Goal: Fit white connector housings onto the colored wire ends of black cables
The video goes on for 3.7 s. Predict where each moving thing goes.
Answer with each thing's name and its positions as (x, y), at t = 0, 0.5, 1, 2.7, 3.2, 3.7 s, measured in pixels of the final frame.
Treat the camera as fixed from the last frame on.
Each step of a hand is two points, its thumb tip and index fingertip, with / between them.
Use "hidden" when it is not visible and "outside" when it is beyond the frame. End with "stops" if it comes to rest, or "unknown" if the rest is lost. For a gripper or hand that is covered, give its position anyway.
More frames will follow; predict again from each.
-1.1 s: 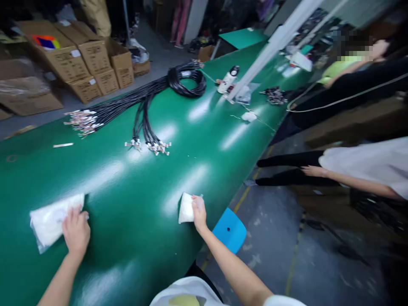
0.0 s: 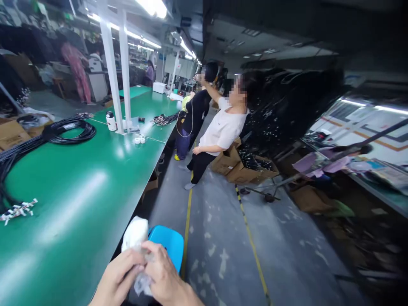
larger plastic bag of white connector housings: (143, 283) (114, 270) (157, 280) outside (231, 274) (211, 215)
smaller plastic bag of white connector housings: (135, 235) (111, 240) (158, 244) hidden (224, 219) (191, 130)
left hand: (139, 265)/(142, 269) (91, 201)/(96, 197) (140, 258)/(139, 261) outside unknown
right hand: (143, 274)/(135, 268) (117, 249)/(115, 253) (159, 251)/(163, 256) outside (216, 207)/(207, 204) (189, 124)/(188, 126)

